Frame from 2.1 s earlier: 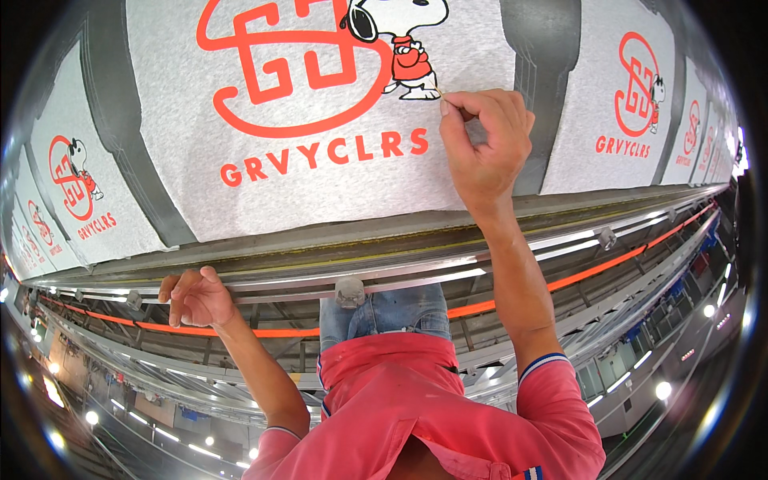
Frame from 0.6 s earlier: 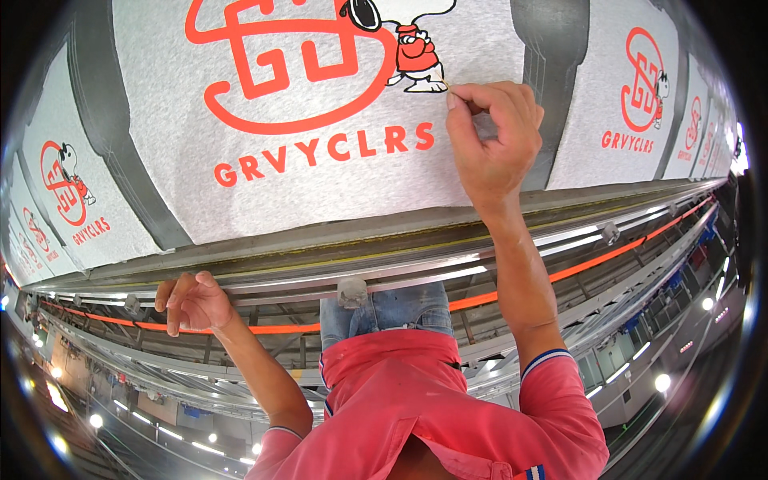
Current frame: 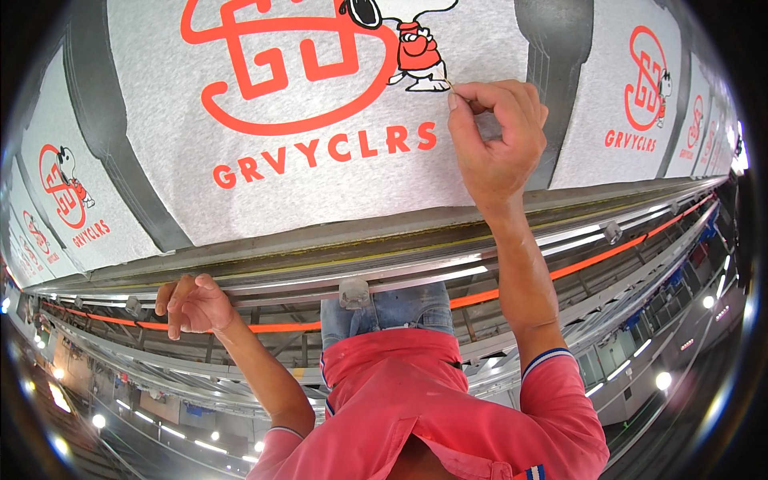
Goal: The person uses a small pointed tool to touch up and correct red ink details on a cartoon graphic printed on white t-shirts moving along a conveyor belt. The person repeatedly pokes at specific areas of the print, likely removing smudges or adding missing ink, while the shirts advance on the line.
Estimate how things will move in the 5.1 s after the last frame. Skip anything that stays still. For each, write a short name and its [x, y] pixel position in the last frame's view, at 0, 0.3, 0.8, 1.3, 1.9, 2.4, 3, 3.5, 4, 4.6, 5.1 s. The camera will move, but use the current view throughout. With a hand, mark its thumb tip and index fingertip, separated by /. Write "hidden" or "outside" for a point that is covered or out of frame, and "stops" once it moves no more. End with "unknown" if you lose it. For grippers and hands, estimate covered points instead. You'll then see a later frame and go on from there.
thin wooden toothpick: [448, 85] [451, 85] [464, 88] [477, 91] [630, 215] [673, 197] [668, 190] [660, 152] [648, 122] [648, 120] [656, 130]
left hand: [167, 320]/[158, 310] [168, 321]/[159, 311] [167, 318]/[158, 312] [173, 320]/[158, 308] [609, 187]/[614, 157] [664, 183]/[664, 165] [657, 178]/[656, 162] [597, 212]/[596, 190] [536, 270]/[538, 254] [533, 267]/[537, 256] [514, 272]/[511, 259]

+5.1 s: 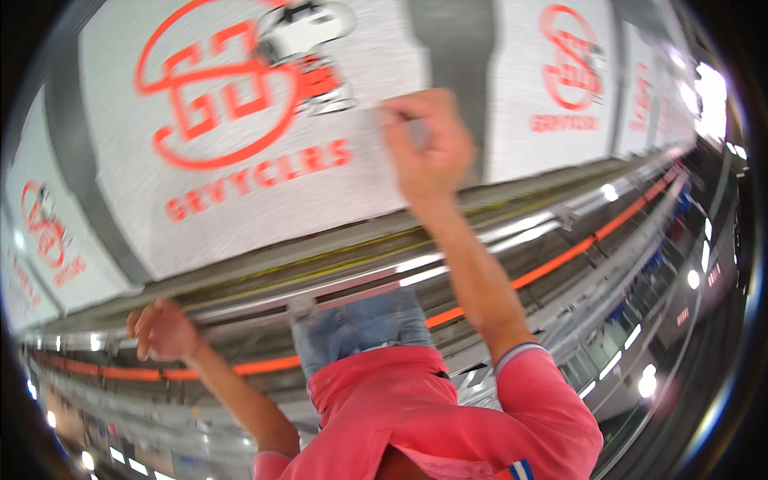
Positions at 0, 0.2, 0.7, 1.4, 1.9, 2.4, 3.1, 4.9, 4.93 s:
thin wooden toothpick: [379, 108] [417, 100] [599, 119] [585, 100] [585, 99] [585, 99] [586, 100] [637, 112] [637, 112]
left hand: [142, 343]/[129, 333] [140, 335]/[130, 330] [433, 272]/[431, 257] [490, 247]/[494, 239] [494, 244]/[499, 239] [486, 251]/[487, 243] [493, 264]/[489, 245] [630, 181]/[630, 170] [631, 181]/[630, 170]
right hand: [388, 115]/[390, 108] [429, 121]/[437, 112] [599, 125]/[603, 122] [586, 106]/[592, 103] [586, 106]/[592, 104] [586, 106]/[592, 102] [586, 106]/[592, 103] [637, 116]/[641, 115] [636, 116]/[641, 115]

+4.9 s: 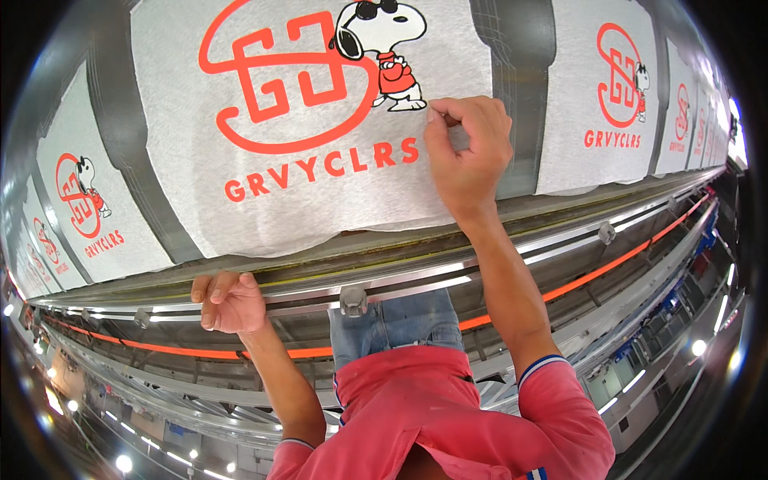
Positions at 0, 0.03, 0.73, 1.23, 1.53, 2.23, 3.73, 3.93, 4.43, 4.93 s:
thin wooden toothpick: [426, 104] [427, 104] [425, 106] [423, 105] [422, 105] [423, 106] [420, 106] [460, 105] [607, 201] [656, 179]
left hand: [203, 317]/[193, 300] [203, 318]/[193, 301] [201, 320]/[192, 304] [200, 322]/[191, 305] [202, 324]/[191, 305] [200, 324]/[190, 306] [204, 327]/[189, 305] [204, 316]/[184, 294] [552, 196]/[556, 167] [644, 167]/[642, 151]
right hand: [437, 116]/[437, 111] [437, 116]/[437, 111] [437, 116]/[437, 111] [434, 116]/[435, 113] [433, 116]/[434, 113] [434, 117]/[434, 113] [433, 116]/[433, 112] [462, 115]/[468, 109] [611, 209]/[611, 203] [658, 190]/[658, 184]

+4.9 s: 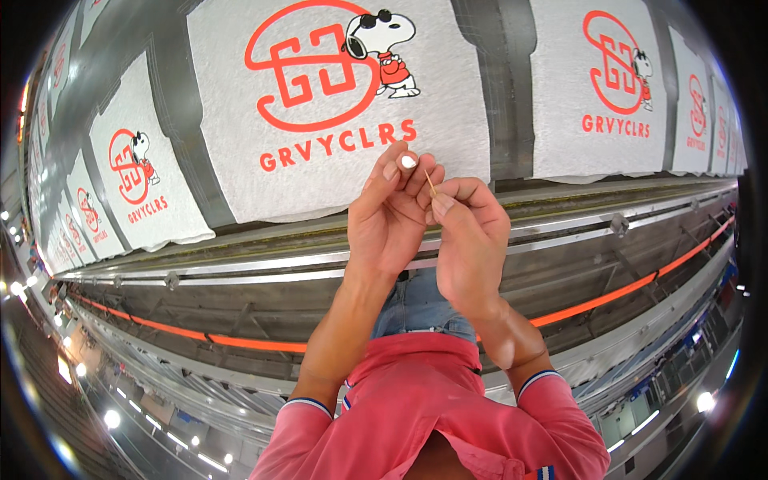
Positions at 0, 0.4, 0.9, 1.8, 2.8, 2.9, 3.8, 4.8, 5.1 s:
thin wooden toothpick: [430, 182] [430, 171] [423, 169] [422, 95] [432, 94] [449, 92] [654, 112] [645, 105] [645, 105]
left hand: [388, 169]/[398, 143] [395, 162]/[404, 136] [390, 161]/[400, 138] [215, 277]/[203, 261] [215, 277]/[205, 265] [216, 279]/[204, 267] [555, 227]/[547, 209] unknown
right hand: [442, 201]/[439, 191] [445, 187]/[442, 180] [439, 184]/[435, 177] [435, 101]/[433, 98] [442, 102]/[442, 95] [453, 103]/[454, 95] [655, 117]/[659, 114] [647, 111]/[652, 109] [648, 112]/[651, 108]

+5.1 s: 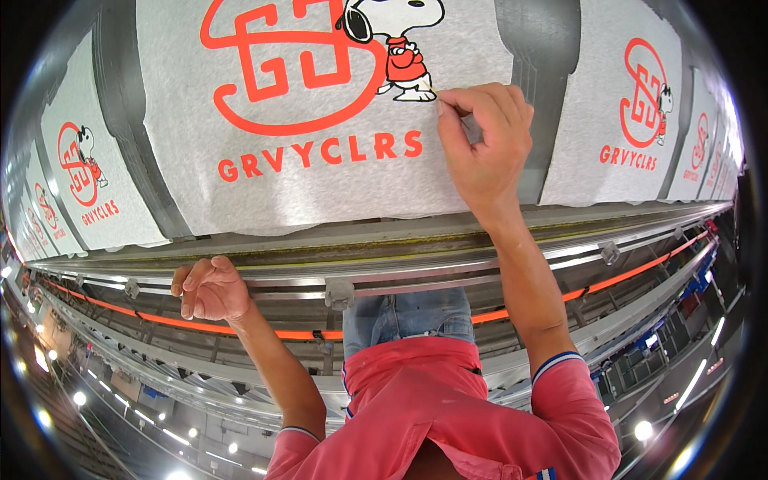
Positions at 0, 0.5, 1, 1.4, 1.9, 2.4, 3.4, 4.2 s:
thin wooden toothpick: [436, 96] [437, 99] [436, 99] [439, 98] [438, 98] [440, 99] hidden [683, 194]
left hand: [191, 303]/[175, 295] [188, 303]/[174, 295] [181, 306]/[173, 296] [180, 305]/[172, 297] [178, 308]/[172, 298] [178, 308]/[171, 298] [278, 296]/[262, 286] [668, 180]/[669, 163]
right hand: [452, 107]/[450, 100] [452, 107]/[451, 102] [449, 106]/[450, 103] [451, 107]/[451, 103] [451, 107]/[450, 106] [457, 108]/[454, 103] [348, 455]/[364, 439] [683, 205]/[684, 200]

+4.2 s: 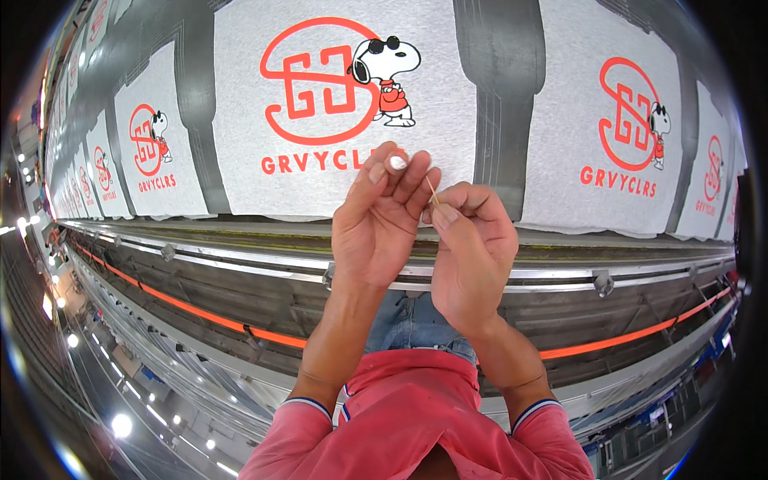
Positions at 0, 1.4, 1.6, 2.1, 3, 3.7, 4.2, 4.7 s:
thin wooden toothpick: [432, 190] [431, 129] [424, 126] [423, 123] [471, 150] [673, 225] [673, 216] [659, 170]
left hand: [373, 171]/[388, 144] [212, 247]/[202, 231] [211, 263]/[202, 251] [210, 259]/[204, 252] [221, 284]/[211, 277] [659, 214]/[661, 199] [662, 208]/[663, 194] [564, 233]/[559, 216]
right hand: [445, 211]/[445, 203] [441, 138]/[440, 133] [433, 133]/[430, 130] [433, 132]/[431, 126] [489, 158]/[489, 152] [674, 235]/[675, 232] [675, 225]/[675, 222] [660, 175]/[665, 175]

